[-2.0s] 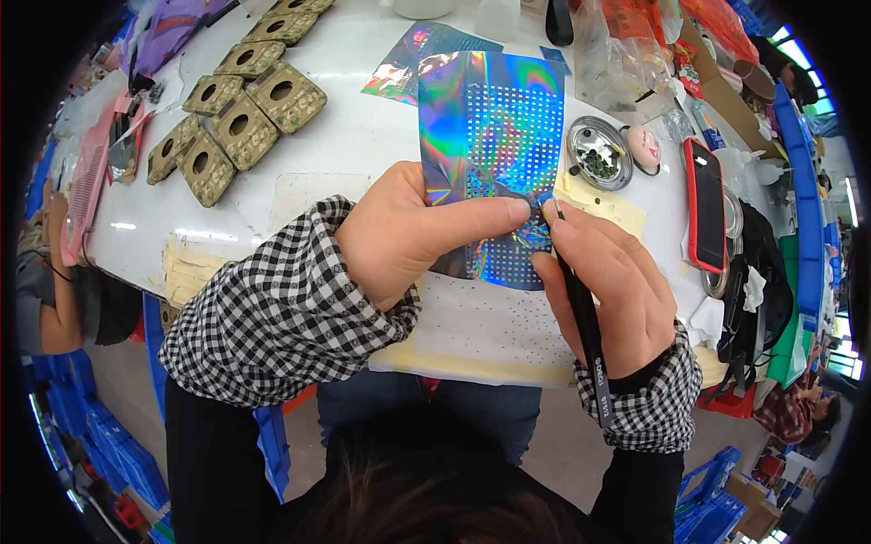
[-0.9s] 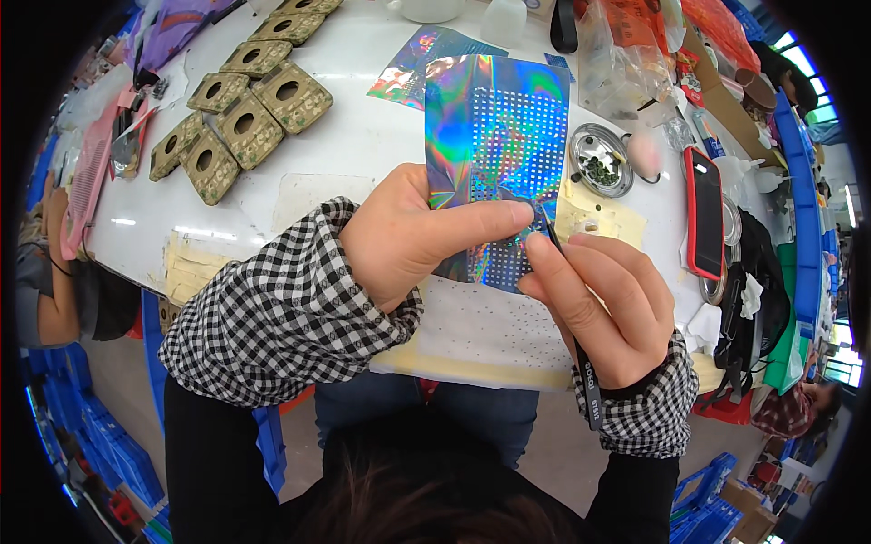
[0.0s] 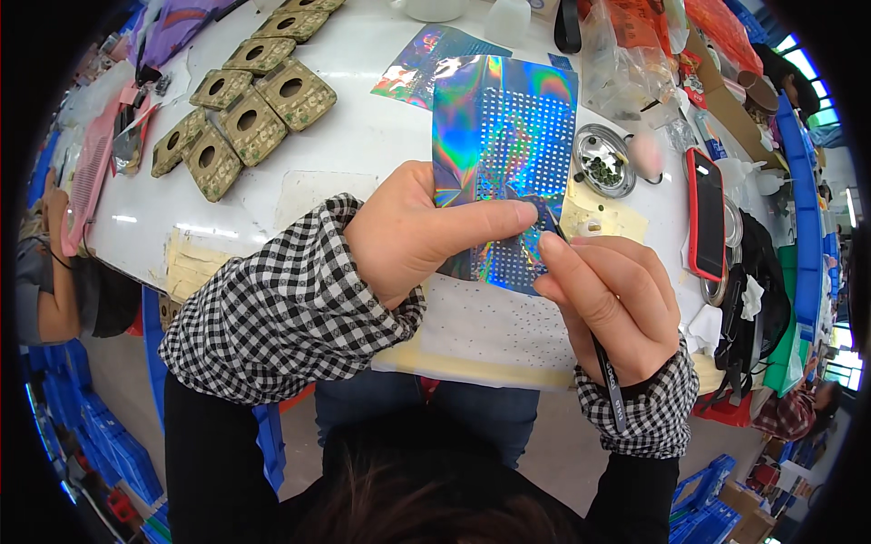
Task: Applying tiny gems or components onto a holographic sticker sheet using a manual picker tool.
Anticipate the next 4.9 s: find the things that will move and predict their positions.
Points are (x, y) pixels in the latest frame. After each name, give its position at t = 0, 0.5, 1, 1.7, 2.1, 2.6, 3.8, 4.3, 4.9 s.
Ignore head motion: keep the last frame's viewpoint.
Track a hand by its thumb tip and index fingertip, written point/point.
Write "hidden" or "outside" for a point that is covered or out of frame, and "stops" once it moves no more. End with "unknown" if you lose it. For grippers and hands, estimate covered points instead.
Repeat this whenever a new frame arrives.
holographic sticker sheet: (504, 169) (503, 171) (504, 174) (497, 171) (440, 96) (450, 103) (487, 138) (503, 165) (505, 164)
black tweezers: (591, 321) (592, 322) (595, 323) (599, 324) (558, 351) (511, 372) (629, 321) (616, 313) (616, 310)
left hand: (523, 211)/(532, 200) (530, 206)/(536, 203) (524, 207)/(536, 196) (522, 202)/(531, 196) (475, 119)/(485, 113) (469, 98)/(486, 105) (517, 183)/(518, 164) (527, 216)/(530, 196) (526, 216)/(534, 198)

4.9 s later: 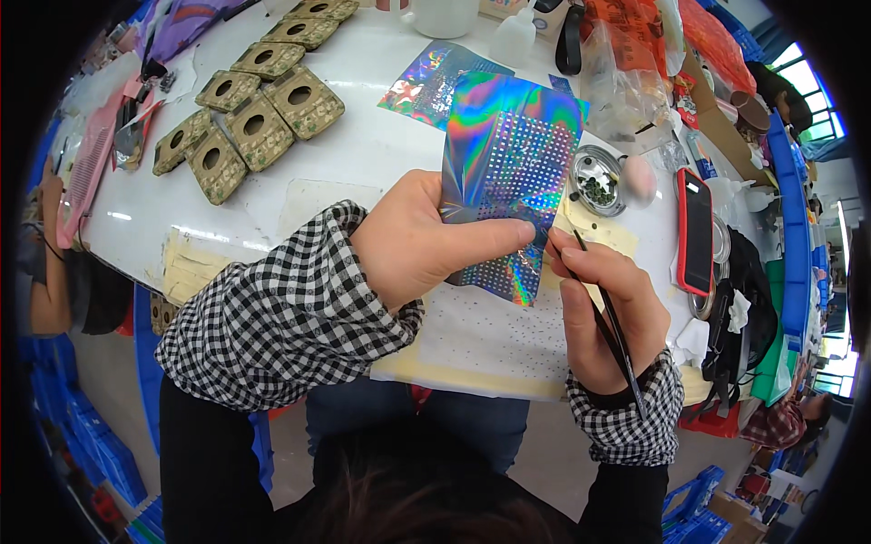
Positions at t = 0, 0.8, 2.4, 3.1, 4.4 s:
holographic sticker sheet: (508, 184) (508, 187) (506, 187) (506, 187) (483, 128)
black tweezers: (608, 322) (608, 322) (580, 337) (584, 338) (510, 378)
left hand: (526, 234)/(533, 216) (528, 239)/(534, 217) (524, 230)/(533, 210) (530, 228)/(536, 209) (511, 159)/(484, 155)
right hand: (552, 285)/(568, 253) (553, 282)/(565, 253) (537, 294)/(551, 255) (536, 299)/(553, 257) (492, 355)/(469, 327)

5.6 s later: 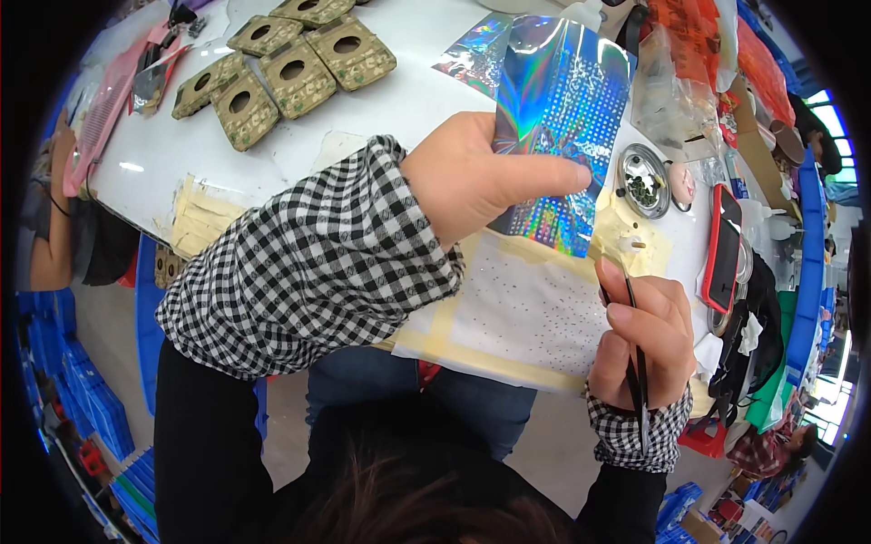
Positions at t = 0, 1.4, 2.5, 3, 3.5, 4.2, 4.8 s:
holographic sticker sheet: (557, 133) (577, 174) (577, 175) (576, 177) (566, 172) (561, 156) (558, 162)
black tweezers: (634, 354) (645, 333) (647, 332) (647, 332) (654, 330) (655, 336) (644, 336)
left hand: (584, 182)/(578, 161) (590, 235)/(597, 209) (585, 238)/(596, 211) (584, 237)/(595, 211) (582, 220)/(584, 204) (581, 207)/(583, 185) (580, 215)/(577, 191)
right hand: (595, 315)/(616, 301) (599, 285)/(626, 264) (607, 280)/(625, 264) (605, 280)/(626, 264) (613, 291)/(634, 270) (615, 291)/(637, 270) (601, 289)/(626, 268)

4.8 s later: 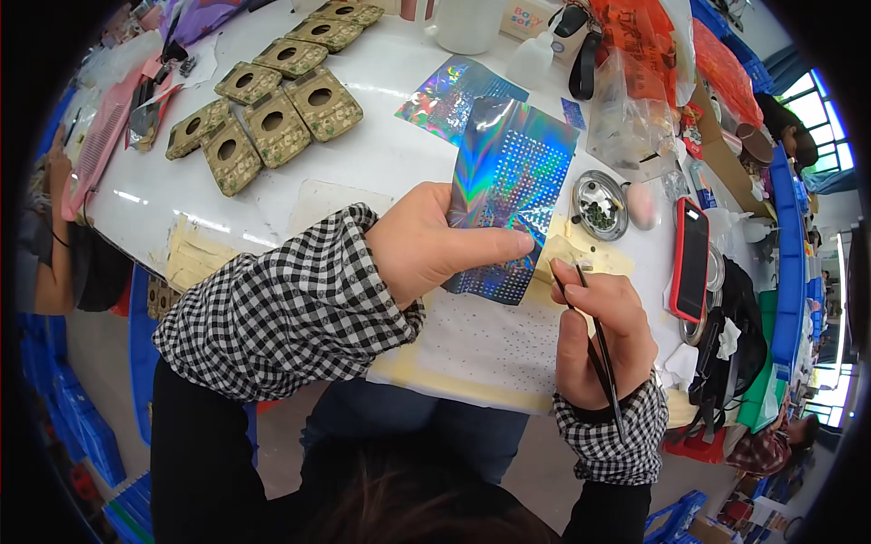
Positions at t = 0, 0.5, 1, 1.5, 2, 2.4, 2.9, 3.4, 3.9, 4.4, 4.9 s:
black tweezers: (596, 350) (610, 338) (579, 331) (577, 328) (579, 329) (581, 326) (586, 326) (586, 326) (588, 327) stops
left hand: (526, 244)/(527, 222) (516, 227)/(511, 204) (515, 241)/(514, 210) (516, 248)/(516, 215) (514, 244)/(521, 205) (516, 248)/(516, 210) (518, 247)/(517, 204) stops
right hand: (554, 310)/(571, 288) (570, 280)/(588, 256) (540, 288)/(553, 262) (540, 288)/(553, 262) (539, 288)/(552, 262) (540, 288)/(552, 259) (541, 284)/(550, 262) (545, 282)/(551, 264) (545, 283)/(552, 265) (546, 283)/(553, 265) (543, 291)/(556, 270)

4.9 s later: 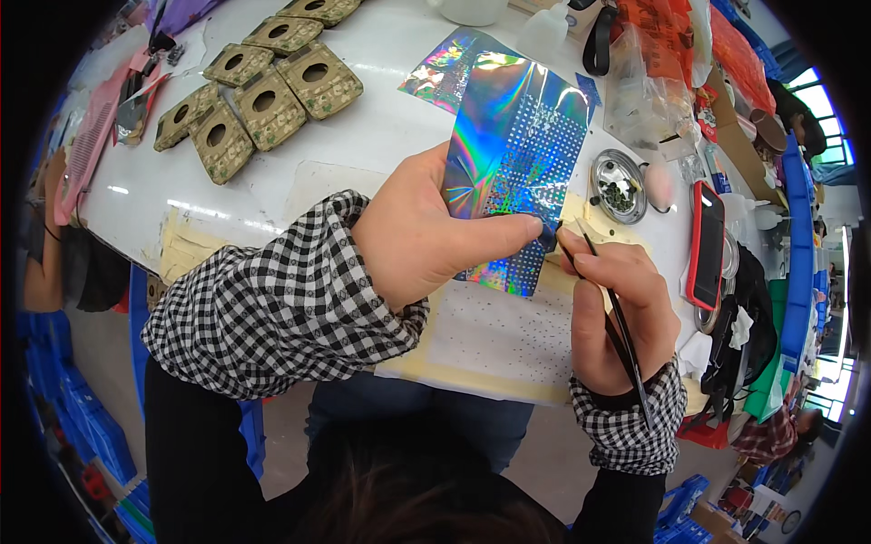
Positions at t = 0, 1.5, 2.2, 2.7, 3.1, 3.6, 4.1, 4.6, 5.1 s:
holographic sticker sheet: (512, 173) (515, 181) (519, 173) (513, 182) (517, 183) stops
black tweezers: (619, 324) (608, 327) (613, 329) (630, 334) (616, 333) (617, 331) (619, 329) (608, 335) (592, 339)

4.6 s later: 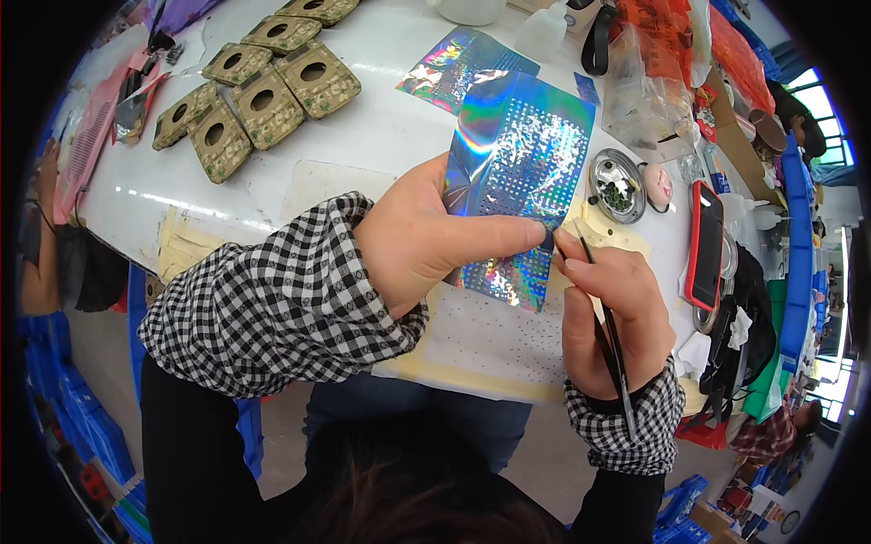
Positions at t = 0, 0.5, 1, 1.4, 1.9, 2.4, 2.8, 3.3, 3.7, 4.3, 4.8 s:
holographic sticker sheet: (517, 188) (516, 186) (507, 177) (506, 173) (507, 175) (508, 176) (508, 177) (510, 178) (511, 179) (513, 179) (501, 173)
black tweezers: (606, 335) (590, 339) (566, 338) (570, 342) (570, 341) (571, 341) (574, 342) (575, 344) (576, 345) (578, 347) (600, 334)
left hand: (537, 232)/(541, 185) (535, 233)/(538, 179) (530, 221)/(531, 169) (532, 220)/(526, 161) (530, 226)/(530, 161) unknown
right hand: (553, 283)/(573, 262) (548, 288)/(564, 264) (533, 287)/(554, 254) (532, 297)/(546, 262) (531, 296)/(544, 262) (530, 299)/(543, 263) (531, 299)/(545, 262) (531, 301)/(547, 264) (533, 303)/(547, 266) (533, 303)/(549, 266) (549, 293)/(575, 245)

